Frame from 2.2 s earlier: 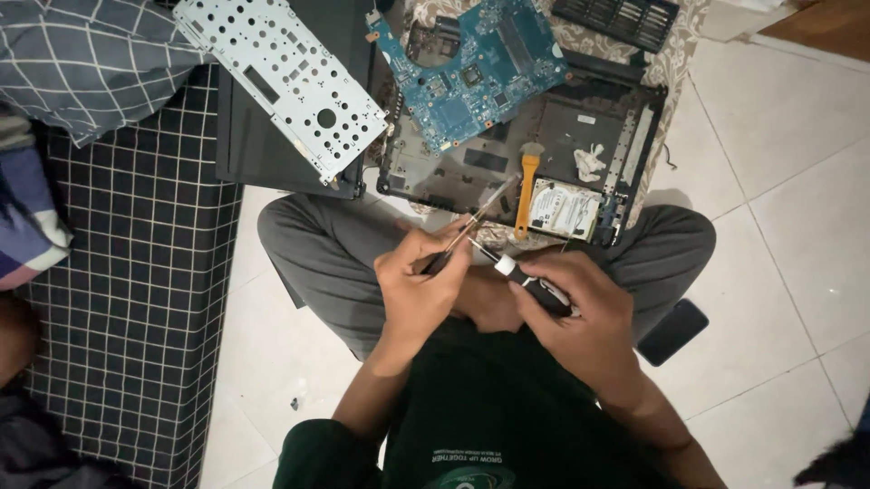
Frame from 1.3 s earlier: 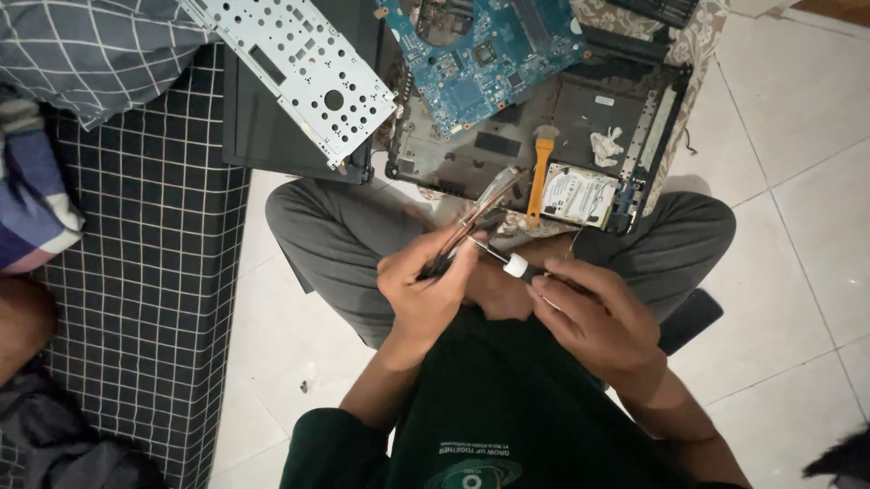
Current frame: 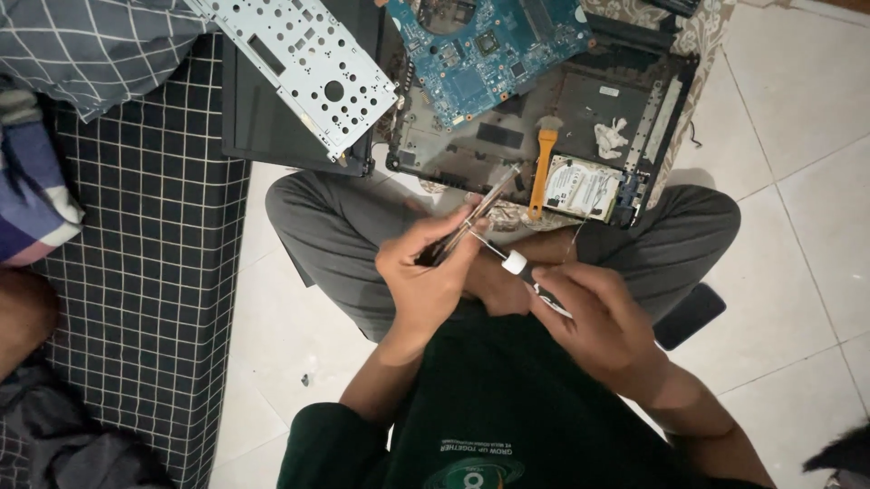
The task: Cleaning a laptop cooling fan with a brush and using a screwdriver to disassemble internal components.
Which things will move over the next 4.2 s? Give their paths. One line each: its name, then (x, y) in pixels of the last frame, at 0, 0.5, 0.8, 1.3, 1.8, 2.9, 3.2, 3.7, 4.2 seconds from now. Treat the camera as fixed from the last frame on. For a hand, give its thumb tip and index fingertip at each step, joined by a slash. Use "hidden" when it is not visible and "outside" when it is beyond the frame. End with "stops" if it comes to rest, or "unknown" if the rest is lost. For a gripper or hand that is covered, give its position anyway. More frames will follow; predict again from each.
black and white screwdriver: (527, 274) (540, 275) (547, 271) (546, 271) (549, 267) (570, 216) (548, 233) (557, 221) (717, 158)
laptop cooling fan with copper heat pipe: (455, 238) (467, 230) (469, 232) (468, 231) (470, 230) (484, 244) (489, 247) (472, 232) (438, 217)
left hand: (484, 227)/(468, 215) (486, 219)/(478, 202) (488, 220)/(480, 204) (493, 220)/(480, 204) (493, 217)/(487, 204) (459, 242)/(461, 211) (467, 237)/(471, 217) (448, 194)/(455, 184) (418, 178)/(432, 178)
right hand: (526, 281)/(539, 263) (526, 279)/(543, 258) (531, 273)/(542, 252) (533, 274)/(541, 253) (536, 269)/(547, 248) (568, 235)/(551, 222) (543, 253)/(535, 248) (529, 246)/(542, 216) (700, 158)/(723, 147)

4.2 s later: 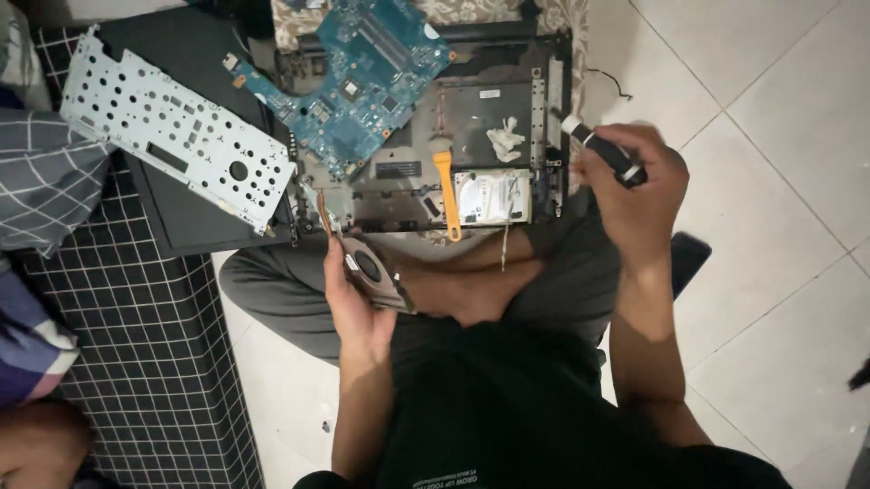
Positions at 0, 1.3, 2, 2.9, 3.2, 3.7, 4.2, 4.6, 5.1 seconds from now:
black and white screwdriver: (600, 145) (547, 74) (546, 82) (542, 87) (537, 86) (541, 91) (545, 90) (549, 89) (552, 87)
laptop cooling fan with copper heat pipe: (367, 266) (399, 149) (401, 144) (391, 177) (404, 157) stops
left hand: (331, 240)/(353, 229) (373, 153)/(372, 151) (371, 154)/(378, 151) (362, 192)/(362, 187) (380, 161)/(366, 146) (395, 157)/(359, 138) (481, 129)/(474, 123) (476, 125)/(477, 130) (469, 115)/(471, 112)
right hand: (584, 149)/(602, 132) (560, 47)/(558, 50) (564, 59)/(559, 63) (564, 63)/(558, 69) (559, 61)/(556, 66) (561, 64)/(561, 68) (566, 63)/(563, 70) (570, 63)/(566, 70) (573, 62)/(570, 73)

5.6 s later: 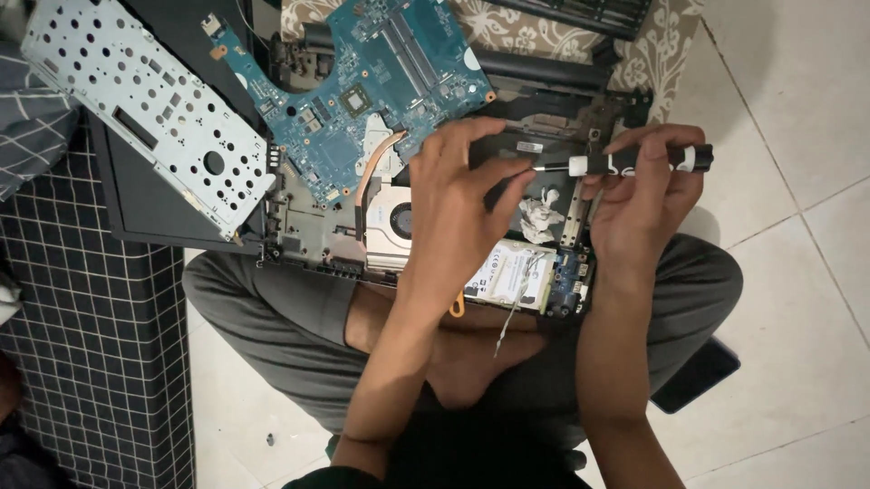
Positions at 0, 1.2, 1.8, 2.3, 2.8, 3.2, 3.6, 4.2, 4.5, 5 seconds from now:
black and white screwdriver: (620, 163) (645, 229) (643, 235) (652, 233) (649, 231) (638, 236) (636, 238) (548, 296) (503, 362) (450, 378)
left hand: (526, 180)/(522, 167) (527, 205)/(536, 202) (532, 212)/(540, 210) (530, 212)/(533, 207) (520, 199)/(520, 189) (529, 222)/(525, 213) (528, 225)/(524, 213) (465, 254)/(475, 247) (406, 318)/(410, 310) (368, 367)/(374, 358)
right hand: (659, 138)/(651, 145) (690, 233)/(683, 208) (678, 245)/(684, 217) (703, 249)/(695, 220) (691, 239)/(687, 214) (683, 255)/(678, 225) (680, 251)/(677, 223) (552, 348)/(570, 342) (488, 374)/(519, 393) (446, 393)/(454, 348)

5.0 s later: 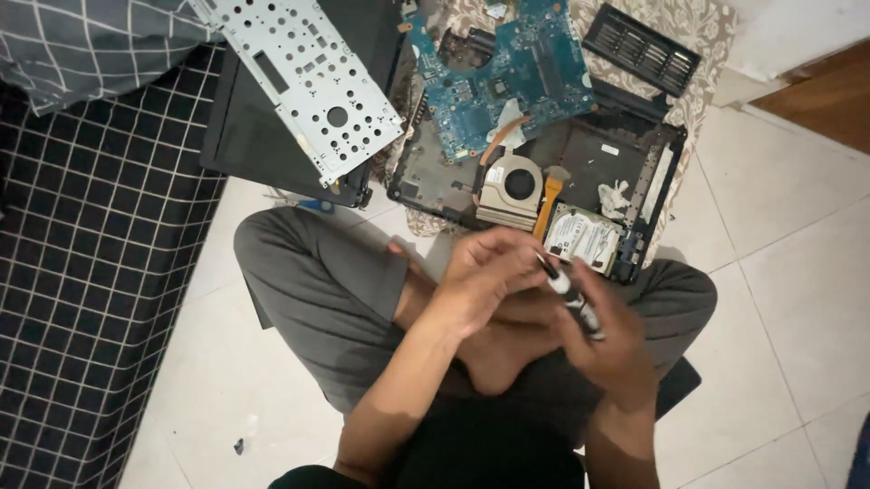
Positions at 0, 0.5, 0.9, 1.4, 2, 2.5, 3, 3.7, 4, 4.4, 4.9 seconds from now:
black and white screwdriver: (570, 295) (548, 292) (566, 288) (581, 261) (574, 256) (603, 259) (569, 287) (556, 291) (553, 293) (549, 291) (579, 239)
laptop cooling fan with copper heat pipe: (510, 185) (510, 185) (510, 185) (514, 177) (526, 177) (472, 181) (463, 223) (508, 236) (514, 236) (516, 230) (528, 203)
left hand: (535, 257)/(539, 252) (529, 261)/(536, 252) (544, 251)/(543, 244) (538, 215)/(490, 160) (513, 190)/(505, 171) (435, 171)/(445, 144) (461, 230)/(443, 177) (488, 254)/(495, 198) (521, 261)/(525, 203) (523, 255)/(524, 193) (531, 210)/(547, 162)
right hand: (560, 311)/(581, 266) (541, 303)/(542, 253) (557, 286)/(552, 235) (579, 266)/(573, 223) (569, 260)/(565, 216) (602, 261)/(601, 212) (570, 296)/(565, 243) (552, 299)/(537, 246) (536, 297)/(512, 243) (532, 294)/(512, 241) (566, 246)/(557, 207)

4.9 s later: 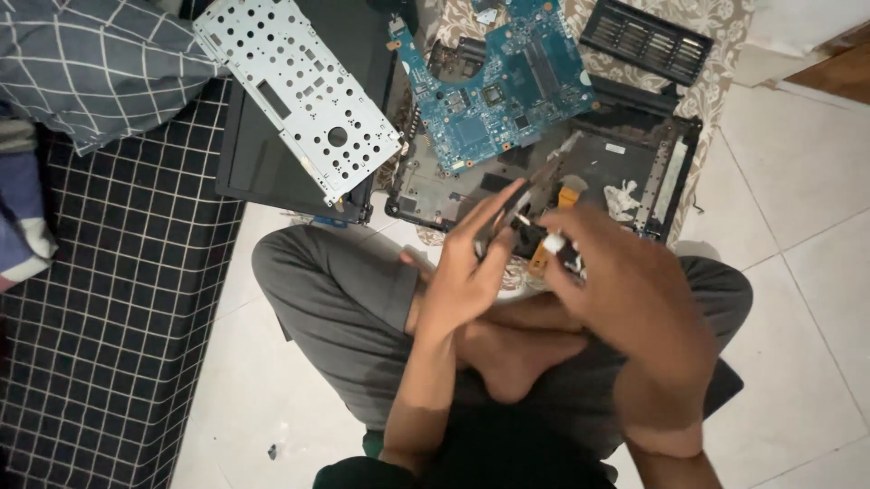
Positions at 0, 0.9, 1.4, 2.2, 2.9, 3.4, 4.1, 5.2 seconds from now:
black and white screwdriver: (561, 251) (529, 120) (502, 137) (486, 152) (484, 136) (483, 136) (485, 137) (483, 143)
laptop cooling fan with copper heat pipe: (508, 217) (506, 195) (494, 191) (488, 200) stops
left hand: (508, 226)/(522, 177) (496, 195)/(487, 170) (489, 182)/(465, 159) (499, 116)/(514, 100) (490, 101)/(517, 95) (485, 109)/(513, 99) (490, 109)/(518, 99) (489, 112)/(519, 104)
right hand: (548, 259)/(538, 220) (500, 153)/(532, 97) (497, 151)/(522, 110) (474, 155)/(485, 127) (473, 153)/(488, 120) (482, 152)/(481, 158) (482, 151)/(482, 154) (471, 159)/(487, 151)

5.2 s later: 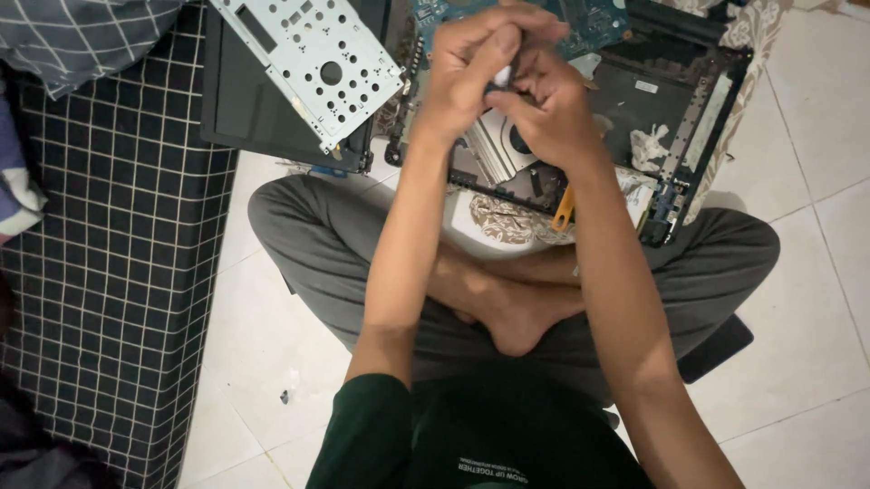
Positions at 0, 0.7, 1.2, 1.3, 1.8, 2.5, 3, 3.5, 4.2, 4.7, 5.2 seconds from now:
black and white screwdriver: (502, 75) (502, 76) (499, 75) (502, 72) (499, 78) (498, 80) (497, 78) (501, 76) (502, 77) (508, 84) (555, 123)
left hand: (513, 32)/(550, 22) (511, 28)/(548, 22) (506, 31)/(538, 21) (503, 29)/(534, 19) (504, 31)/(537, 24) (501, 32)/(534, 24) (501, 32)/(533, 25) (503, 33)/(535, 30) (508, 34)/(546, 28) (511, 52)/(555, 48) (516, 148)/(474, 104)
right hand: (487, 96)/(505, 85) (489, 95)/(509, 87) (495, 90)/(509, 93) (497, 89)/(500, 94) (489, 95)/(504, 81) (486, 99)/(499, 82) (492, 94)/(505, 85) (498, 94)/(498, 94) (496, 91)/(504, 91) (491, 98)/(493, 70) (515, 120)/(505, 115)

